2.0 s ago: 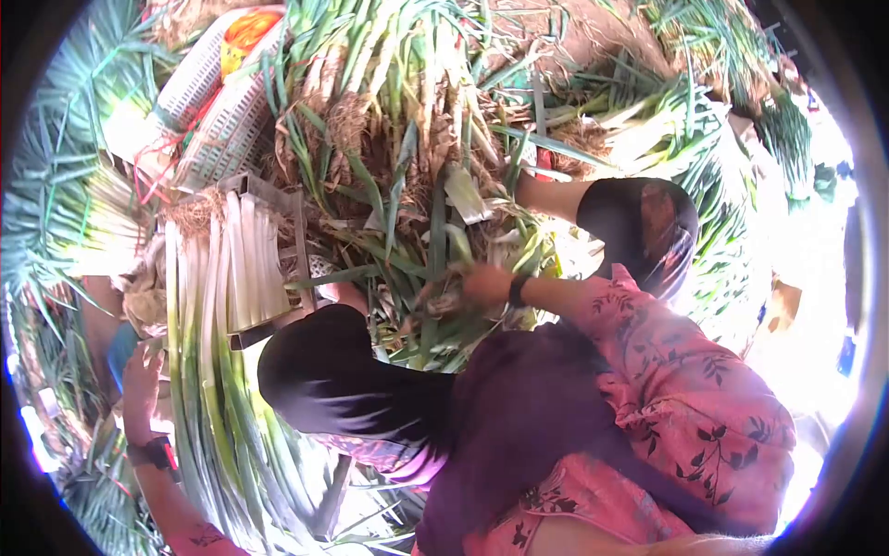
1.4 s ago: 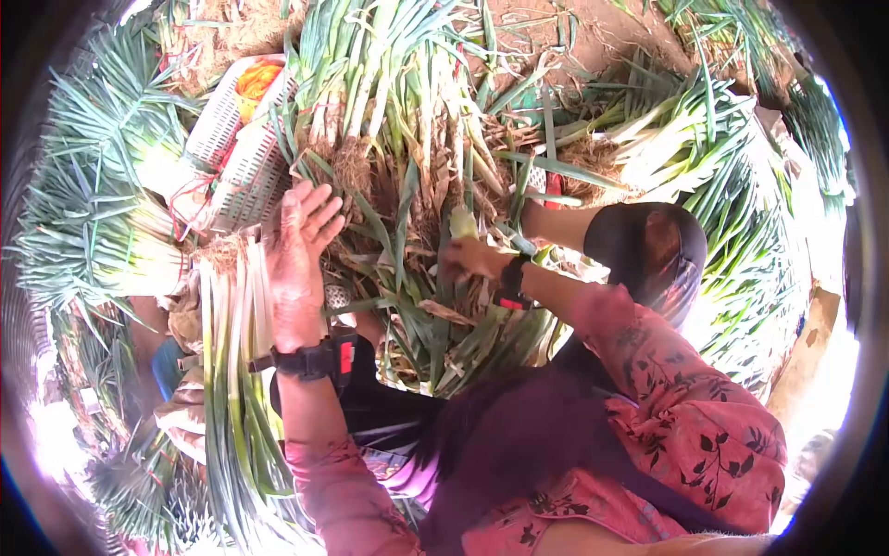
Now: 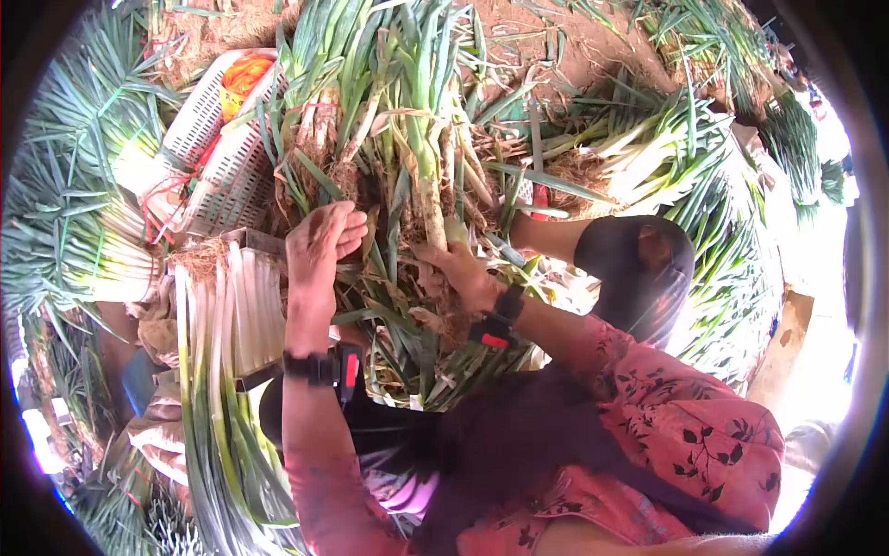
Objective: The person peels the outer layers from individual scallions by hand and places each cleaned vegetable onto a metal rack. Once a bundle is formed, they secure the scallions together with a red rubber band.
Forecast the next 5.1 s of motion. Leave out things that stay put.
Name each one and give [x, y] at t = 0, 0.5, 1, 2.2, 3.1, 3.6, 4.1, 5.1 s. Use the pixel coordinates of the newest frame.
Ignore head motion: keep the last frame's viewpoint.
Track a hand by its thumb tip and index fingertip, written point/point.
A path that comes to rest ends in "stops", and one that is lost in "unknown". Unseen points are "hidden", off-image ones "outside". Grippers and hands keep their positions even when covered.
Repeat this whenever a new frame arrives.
thick scallion with pale green leaves: [424, 164] [381, 201] [339, 192] [323, 209] [339, 140] [330, 194] [343, 173] [333, 189]
left hand: [341, 207]/[349, 206] [403, 224]/[378, 203] [375, 213]/[328, 196] [328, 212]/[322, 215] [365, 244]/[342, 237] [343, 177]/[354, 141] [337, 219]/[317, 189] [356, 252]/[317, 232]
right hand: [418, 254]/[422, 264] [440, 338]/[443, 338] [435, 320]/[443, 290] [439, 320]/[444, 289] [456, 286]/[458, 259] [487, 365]/[471, 361] [526, 375]/[496, 367] [472, 383]/[460, 374]

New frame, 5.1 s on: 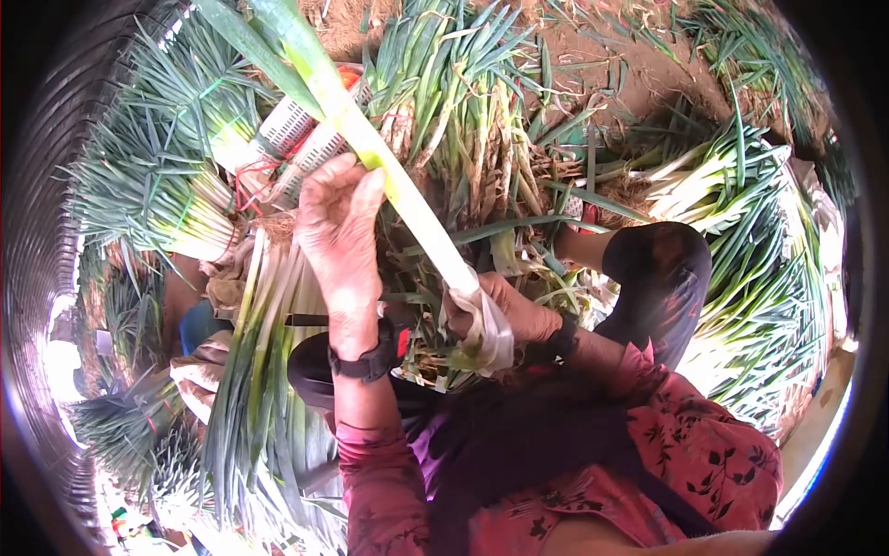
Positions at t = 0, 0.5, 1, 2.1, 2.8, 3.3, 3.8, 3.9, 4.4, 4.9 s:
thick scallion with pale green leaves: [372, 150] [363, 140] [294, 199] [277, 221] [232, 283] [239, 279] [192, 332] [201, 334] [276, 325] [280, 326]
left hand: [377, 182]/[358, 168] [414, 325]/[407, 317] [274, 183]/[300, 177] [243, 207]/[275, 193] [192, 289]/[209, 265] [215, 288]/[238, 239] [159, 371]/[163, 334] [165, 401]/[167, 371] [270, 368]/[297, 354] [285, 397]/[256, 362]
right hand: [458, 315]/[454, 310] [461, 306]/[447, 293] [400, 271]/[394, 242] [366, 282]/[341, 254] [540, 285]/[529, 276] [372, 343]/[367, 317] [308, 257]/[294, 243] [274, 246]/[259, 238] [309, 244]/[298, 248] [319, 254]/[301, 249]

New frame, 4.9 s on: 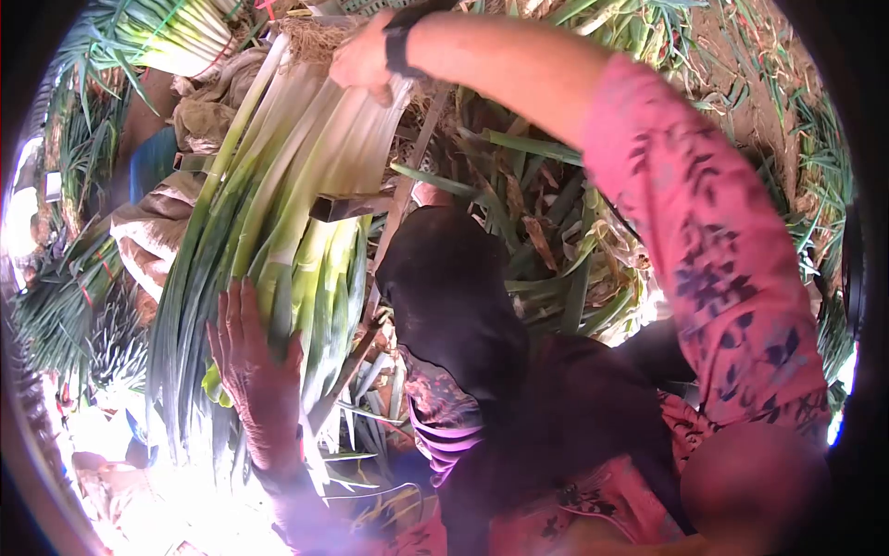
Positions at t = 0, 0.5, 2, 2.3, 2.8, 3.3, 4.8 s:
thick scallion with pale green leaves: [296, 211] [298, 214] [296, 235] stops
scallion with fanned blue-green leaves: hidden hidden [728, 49] outside [783, 168] hidden hidden
left hand: [288, 338]/[244, 280] [305, 357]/[263, 276] [662, 188]/[655, 138] [641, 197]/[637, 140] [631, 153]/[625, 114] [689, 126]/[668, 94] [655, 9]/outside
right hand: [388, 98]/[355, 81] [394, 107]/[365, 88] [617, 105]/[603, 102] [581, 20]/[575, 35] [597, 163]/[587, 167] [638, 263]/[627, 246] [595, 264]/[600, 203]

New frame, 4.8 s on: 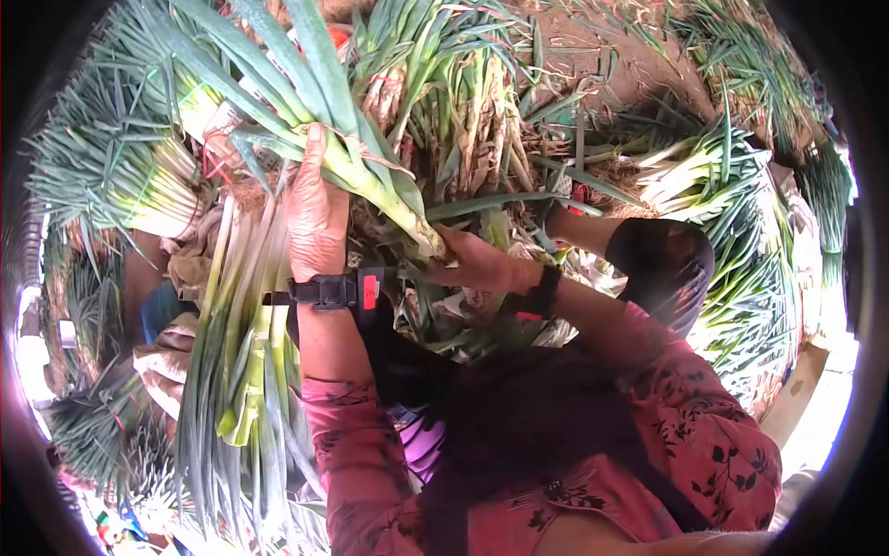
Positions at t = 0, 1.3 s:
left hand: [309, 125]/[320, 116] [313, 141]/[334, 131]
right hand: [428, 266]/[421, 227] [450, 211]/[451, 199]

